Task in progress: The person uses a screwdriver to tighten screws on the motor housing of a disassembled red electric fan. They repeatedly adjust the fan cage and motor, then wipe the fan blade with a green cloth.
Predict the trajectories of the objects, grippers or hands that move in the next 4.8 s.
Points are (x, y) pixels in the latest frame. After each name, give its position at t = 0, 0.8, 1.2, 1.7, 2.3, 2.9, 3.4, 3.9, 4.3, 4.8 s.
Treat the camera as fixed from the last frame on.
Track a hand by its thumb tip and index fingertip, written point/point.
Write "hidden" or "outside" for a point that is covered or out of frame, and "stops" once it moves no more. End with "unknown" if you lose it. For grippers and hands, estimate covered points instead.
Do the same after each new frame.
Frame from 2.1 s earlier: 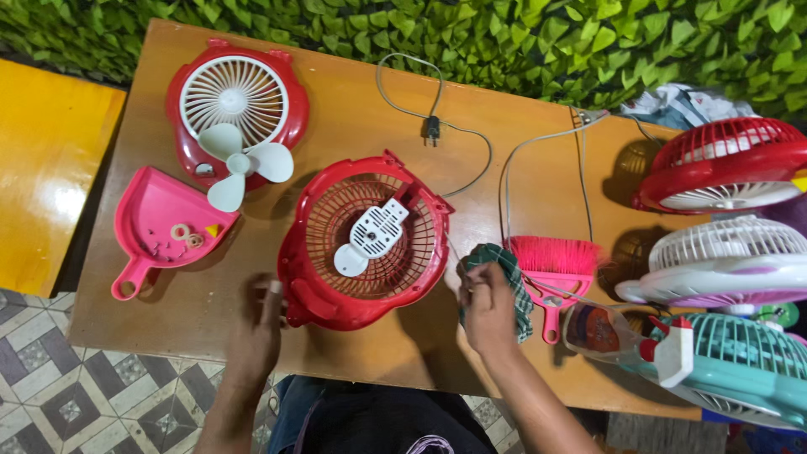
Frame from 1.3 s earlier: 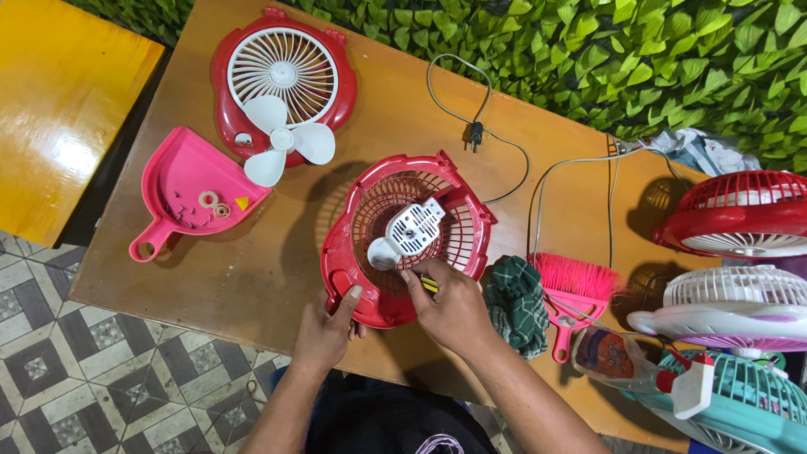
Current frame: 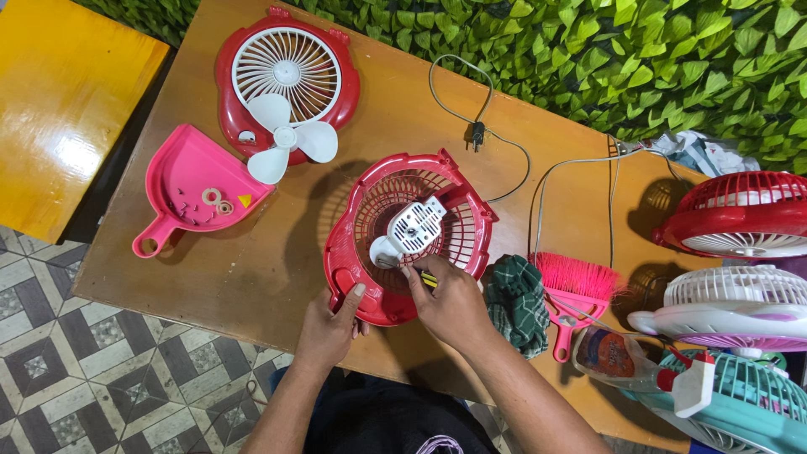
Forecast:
yellow and black screwdriver: (424, 276) (424, 279) (422, 279) hidden hidden hidden hidden (515, 337) (488, 330) (483, 326)
left hand: (361, 288)/(364, 296) (362, 287)/(364, 294) (362, 287)/(364, 294) (361, 286)/(364, 298) (359, 288)/(362, 300) (358, 290)/(361, 303) (354, 282)/(330, 250) (389, 252)/(386, 250) stops
right hand: (405, 271)/(414, 266) (404, 274)/(414, 269) (404, 272)/(412, 268) (394, 278)/(392, 262) (415, 297)/(416, 281) (402, 287)/(388, 260) (434, 285)/(421, 260) (501, 331)/(509, 319) (481, 334)/(487, 323) (480, 331)/(485, 319)

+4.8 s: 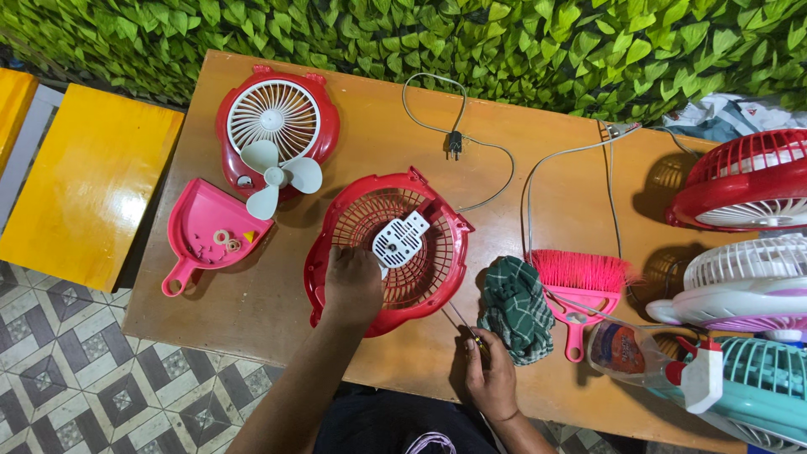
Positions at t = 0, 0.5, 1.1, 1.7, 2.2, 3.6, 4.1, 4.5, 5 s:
yellow and black screwdriver: (473, 337) (473, 339) (467, 341) (467, 346) (468, 348) (413, 311) (386, 276) (370, 271) (359, 274)
left hand: (373, 276)/(365, 267) (343, 286)/(332, 284) (177, 243)/(172, 244) (170, 247)/(175, 237) (180, 234)/(179, 227) (329, 306)/(328, 302) (356, 276)/(362, 286) (296, 275)/(301, 278) (318, 292)/(324, 311)
right hand: (470, 343)/(475, 330) (469, 343)/(474, 330) (460, 339)/(467, 329) (460, 343)/(466, 332) (459, 345)/(466, 333) (400, 306)/(404, 282) (363, 282)/(362, 276) (349, 273)/(351, 265) (353, 277)/(356, 272)

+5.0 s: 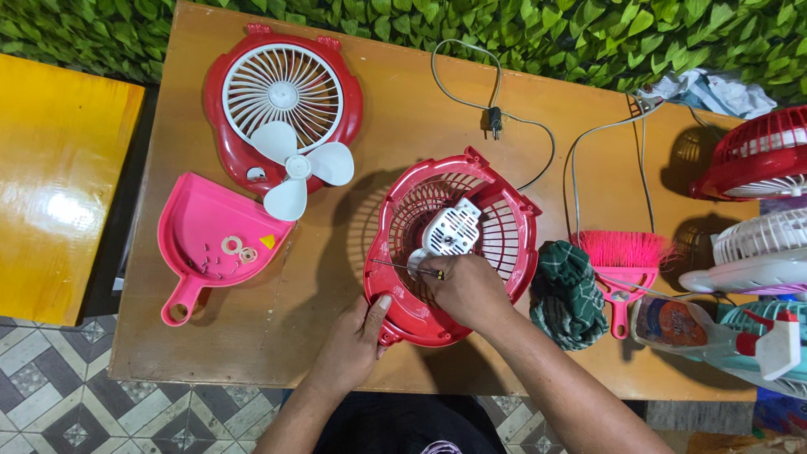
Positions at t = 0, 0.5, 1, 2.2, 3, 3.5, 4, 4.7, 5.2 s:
yellow and black screwdriver: (426, 272) (426, 274) (423, 272) (502, 284) (482, 277) (473, 285) (448, 289) (446, 274) hidden
left hand: (388, 298)/(390, 317) (384, 299)/(390, 311) (386, 299)/(388, 308) (386, 297)/(384, 299) (385, 296)/(386, 305) (383, 294)/(386, 306) (381, 293)/(387, 295) (382, 294)/(383, 303) (382, 292)/(381, 303)
right hand: (422, 277)/(420, 270) (423, 280)/(419, 270) (426, 281)/(422, 271) (489, 287)/(495, 275) (470, 278)/(472, 270) (461, 285)/(466, 275) (441, 296)/(445, 285) (438, 281)/(460, 274) (445, 287)/(451, 280)

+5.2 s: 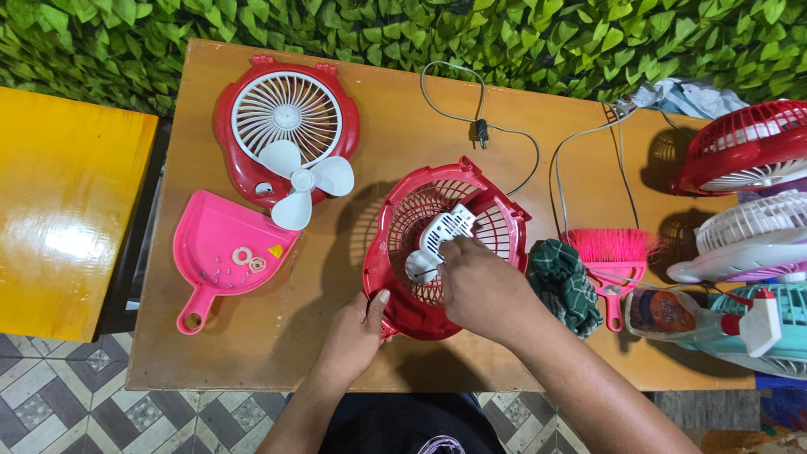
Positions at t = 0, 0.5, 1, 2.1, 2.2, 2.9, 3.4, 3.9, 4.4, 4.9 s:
yellow and black screwdriver: hidden hidden hidden (522, 267) (524, 267) (526, 273) (526, 273) (522, 274) (440, 243) (453, 245)
left hand: (385, 291)/(385, 303) (383, 290)/(381, 306) (387, 289)/(353, 262) (415, 277)/(417, 272) (413, 279)/(417, 272) (408, 275)/(411, 275) (411, 294)/(410, 279) (377, 275)/(368, 278) (354, 283)/(355, 288) (356, 263)/(356, 268)
right hand: (445, 277)/(449, 271) (449, 287)/(440, 283) (443, 283)/(446, 272) (504, 260)/(499, 262) (505, 261)/(501, 263) (505, 265)/(499, 262) (505, 266)/(499, 262) (504, 271)/(515, 263) (466, 252)/(436, 215) (460, 265)/(450, 218)

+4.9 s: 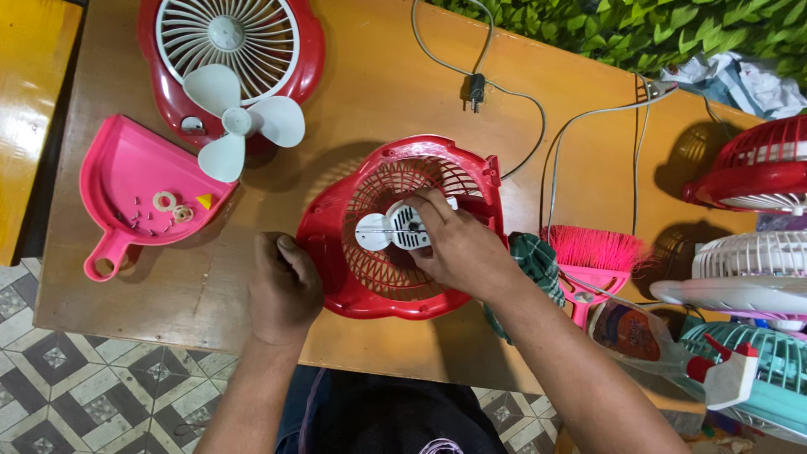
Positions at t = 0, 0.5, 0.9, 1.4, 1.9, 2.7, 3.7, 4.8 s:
yellow and black screwdriver: (411, 232) (411, 231) (409, 232) (421, 229) (417, 224) (448, 247) (454, 254) (434, 257)
left hand: (288, 239)/(290, 243) (295, 236)/(293, 239) (298, 239)/(288, 230) (340, 257)/(331, 247) (387, 253)/(383, 244) (318, 250)/(292, 213) (334, 280)/(348, 259) (363, 268)/(367, 262)
right hand: (415, 256)/(413, 200) (417, 253)/(409, 201) (418, 256)/(409, 202) (414, 239)/(419, 205) (396, 242)/(397, 243) (424, 253)/(426, 251) (432, 254)/(432, 245) (415, 264)/(415, 253)

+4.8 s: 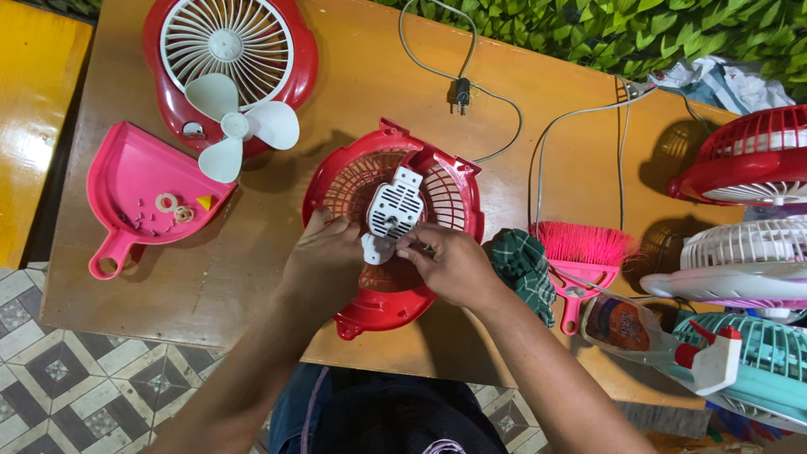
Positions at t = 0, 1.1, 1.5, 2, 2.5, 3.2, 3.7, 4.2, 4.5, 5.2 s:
yellow and black screwdriver: (420, 247) (385, 246) (384, 247) (385, 249) (380, 246) (378, 246) (376, 246) (382, 246) (452, 246) (436, 242)
left hand: (352, 258)/(356, 253) (355, 262)/(357, 267) (355, 264)/(357, 269) (356, 265)/(359, 266) (354, 266)/(358, 266) (356, 264)/(359, 264) (361, 266)/(359, 267) (359, 266)/(361, 264) (365, 261)/(369, 263) (368, 255)/(367, 262)
right hand: (402, 253)/(402, 243) (404, 262)/(396, 257) (405, 264)/(391, 252) (404, 265)/(389, 253) (400, 265)/(391, 254) (394, 271)/(399, 261) (388, 269)/(399, 260) (392, 273)/(402, 256) (443, 250)/(437, 224) (421, 250)/(431, 242)

